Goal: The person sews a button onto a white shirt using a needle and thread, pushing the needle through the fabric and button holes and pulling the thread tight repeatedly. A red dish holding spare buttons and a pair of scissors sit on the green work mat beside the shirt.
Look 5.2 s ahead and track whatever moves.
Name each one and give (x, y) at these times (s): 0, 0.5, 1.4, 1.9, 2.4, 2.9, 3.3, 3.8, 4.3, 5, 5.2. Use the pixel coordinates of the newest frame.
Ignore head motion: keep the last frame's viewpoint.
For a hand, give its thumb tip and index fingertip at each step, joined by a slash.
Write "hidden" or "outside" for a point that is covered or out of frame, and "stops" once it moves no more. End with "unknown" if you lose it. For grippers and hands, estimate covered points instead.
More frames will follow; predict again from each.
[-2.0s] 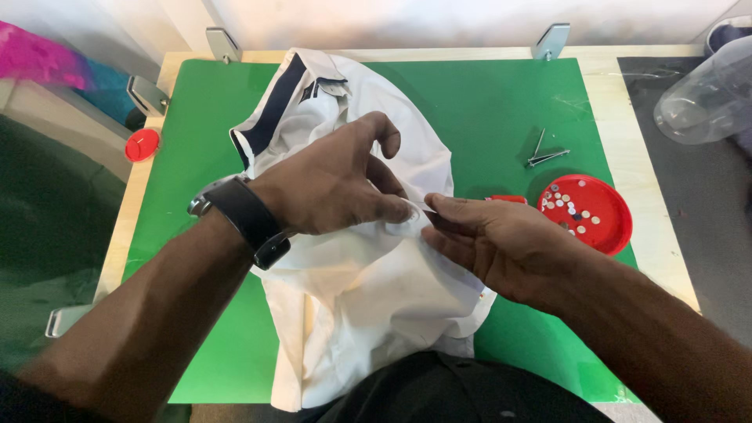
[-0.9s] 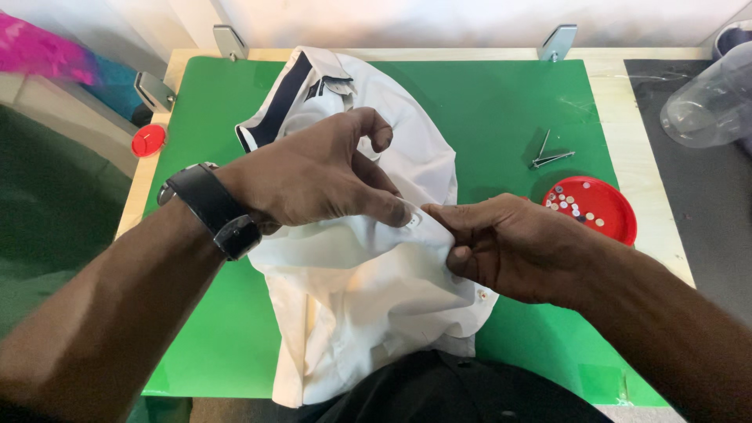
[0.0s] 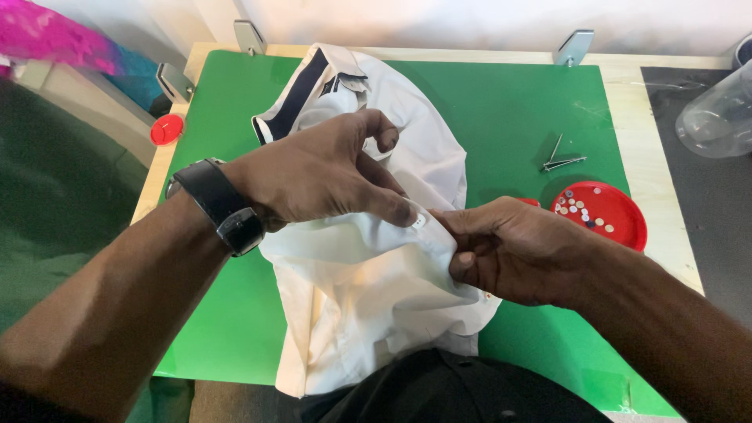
small white button: (419, 221) (416, 223) (417, 222) (415, 222) (412, 226) (407, 230) (391, 223) (383, 218) stops
sewing needle with red thread: hidden hidden hidden hidden hidden hidden hidden hidden hidden (380, 206) (425, 179)
left hand: (409, 214)/(389, 157) (403, 217)/(391, 159) (402, 217)/(382, 161) (402, 217)/(384, 161) (397, 222)/(384, 158) (392, 229)/(387, 165) (370, 222)/(372, 160) (362, 218)/(372, 162) (370, 214)/(367, 150) (371, 213)/(362, 153) (361, 214)/(355, 159)
right hand: (439, 206)/(422, 232) (435, 211)/(408, 232) (433, 209)/(411, 234) (434, 210)/(416, 237) (427, 217)/(402, 223) (423, 222)/(398, 237) (411, 217)/(393, 240) (408, 208)/(377, 225) (418, 193)/(391, 195) (386, 221)/(388, 209) (454, 150)/(418, 167)

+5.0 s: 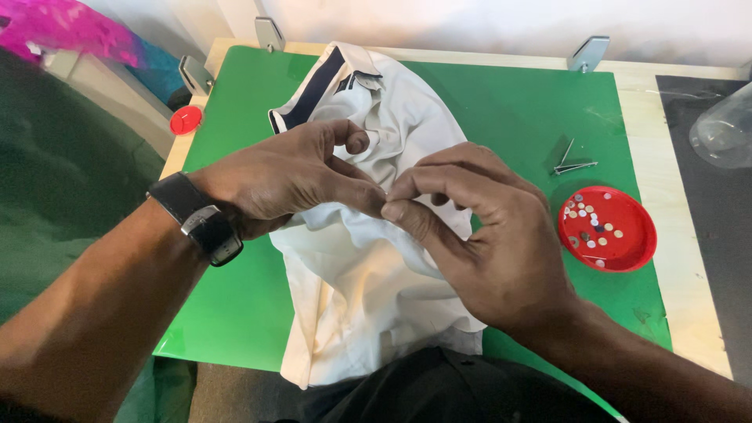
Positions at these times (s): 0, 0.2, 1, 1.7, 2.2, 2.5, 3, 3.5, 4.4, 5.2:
white shirt with navy collar: (376, 236) (374, 237) (375, 236) (375, 238) (374, 242) (375, 246) (371, 246) (373, 251) (372, 241) (371, 243)
small white button: (392, 210) (393, 211) (397, 194) (401, 190) (392, 205) (388, 215) (386, 214) (388, 206) (384, 195) (390, 201)
sewing needle with red thread: (389, 199) (434, 174) (402, 206) (396, 201) (390, 215) (386, 224) (395, 241) (452, 183) hidden (396, 209)
left hand: (380, 206)/(372, 149) (369, 207)/(364, 154) (381, 198)/(359, 133) (391, 196)/(368, 136) (381, 204)/(354, 153) (366, 218)/(340, 164) (371, 210)/(339, 150) (374, 206)/(336, 170) (362, 191)/(346, 157) (366, 195)/(343, 165)
right hand: (395, 214)/(397, 202) (464, 146)/(427, 162) (410, 213)/(403, 204) (392, 220)/(399, 210) (389, 227)/(392, 219) (393, 240)/(389, 235) (405, 270)/(393, 266) (479, 187)/(452, 177) (433, 217)/(437, 185) (407, 221)/(407, 213)

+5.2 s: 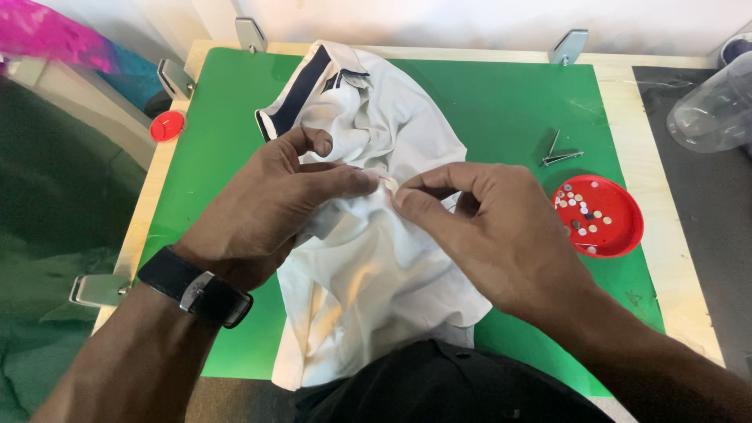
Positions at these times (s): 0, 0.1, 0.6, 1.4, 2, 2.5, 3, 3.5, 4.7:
sewing needle with red thread: (394, 194) (386, 197) (379, 200) (379, 201) (388, 198) (394, 197) (391, 206) hidden (402, 197)
left hand: (364, 180)/(340, 152) (363, 182)/(348, 148) (346, 183)/(345, 154) (354, 186)/(350, 149) (354, 188)/(349, 153) (375, 214)/(389, 191) (372, 212)/(393, 199) (375, 220)/(389, 206) (379, 200)/(367, 147)
right hand: (405, 204)/(405, 198) (390, 217)/(394, 209) (390, 225)/(393, 217) (390, 217)/(394, 213) (404, 212)/(401, 207) (407, 204)/(406, 201) (406, 211)/(405, 208) (405, 208)/(399, 207) (422, 194)/(406, 195)

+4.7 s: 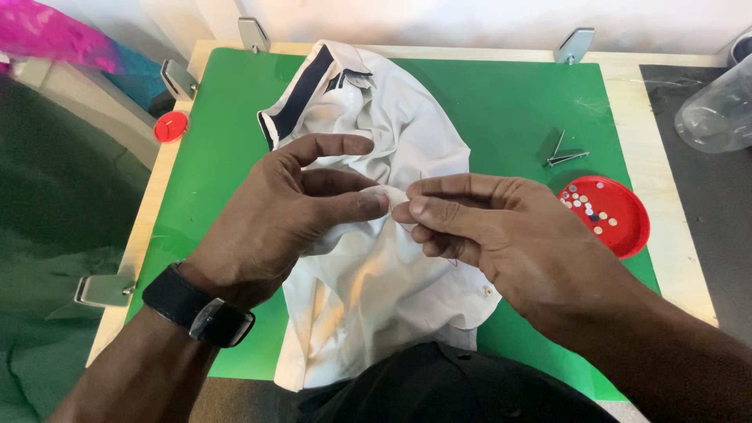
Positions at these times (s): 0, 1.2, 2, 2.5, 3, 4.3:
sewing needle with red thread: (405, 200) (386, 202) (392, 206) (392, 200) hidden (392, 192)
left hand: (382, 203)/(370, 149) (383, 213)/(360, 160) (375, 190)/(335, 146) (378, 190)/(334, 139) (384, 191)/(334, 144) (377, 202)/(323, 148)
right hand: (426, 197)/(410, 198) (402, 206)/(395, 202) (415, 212)/(399, 227) (414, 200)/(404, 218) (412, 183)/(400, 204) (402, 179)/(378, 194)

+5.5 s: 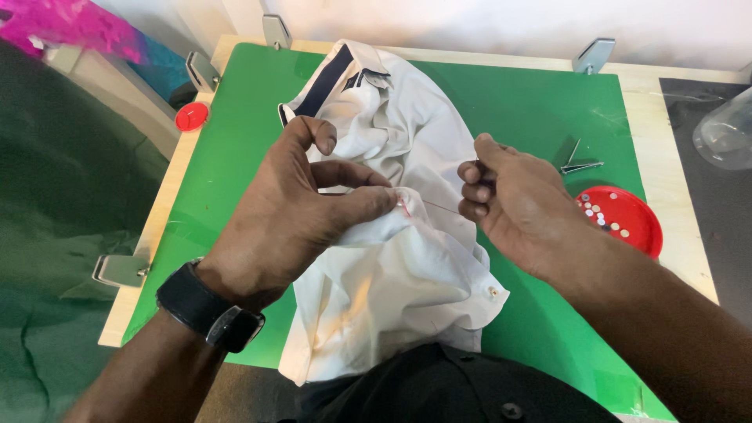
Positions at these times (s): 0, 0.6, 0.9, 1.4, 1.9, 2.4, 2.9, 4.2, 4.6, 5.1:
small white button: (402, 200) (413, 195) (415, 201) (418, 204) (411, 211) (409, 212) (414, 214) (420, 208) stops
sewing needle with red thread: (472, 162) (482, 169) (483, 162) (436, 173) (423, 208) (418, 191) (424, 207) hidden hidden hidden
left hand: (390, 197)/(345, 150) (398, 192)/(364, 144) (401, 202)/(377, 155) (400, 212)/(373, 154) (402, 211)/(365, 149) (396, 211)/(363, 151) (400, 213)/(369, 157) (403, 204)/(366, 152) (414, 199)/(379, 139) (403, 203)/(369, 148)
right hand: (480, 139)/(481, 159) (459, 166)/(462, 170) (461, 158)/(461, 164) (452, 170)/(425, 168) (441, 207)/(415, 208) (437, 192)/(413, 188) (433, 206)/(412, 217) (433, 206)/(410, 210) (433, 203)/(411, 206) (433, 205)/(404, 210)

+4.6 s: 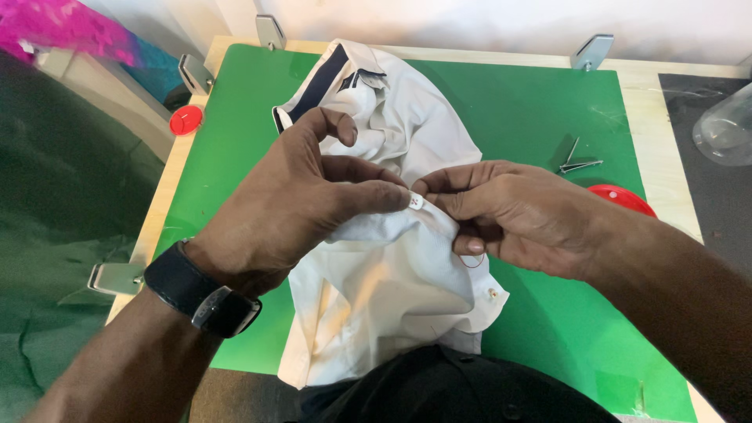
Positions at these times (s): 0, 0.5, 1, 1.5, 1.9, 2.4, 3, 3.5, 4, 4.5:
small white button: (416, 202) (416, 202) (411, 194) (408, 193) (403, 190) (404, 186) (404, 189) (392, 177) stops
sewing needle with red thread: hidden hidden (424, 188) (417, 186) (417, 179) (414, 180) (408, 180) (454, 154) (434, 172) (395, 178)
left hand: (410, 195)/(373, 135) (399, 199)/(363, 145) (388, 193)/(354, 152) (391, 191)/(367, 146) (386, 185)/(367, 146) (383, 182)/(358, 143) (385, 185)/(358, 148) (374, 174)/(333, 134) stops
right hand: (430, 199)/(407, 203) (429, 201)/(400, 207) (435, 198)/(406, 192) (435, 190)/(412, 185) (440, 179)/(410, 177) (446, 190)/(432, 171) (423, 182)/(419, 167) (476, 155)/(440, 174) (440, 177)/(419, 167) (401, 184)/(399, 182)

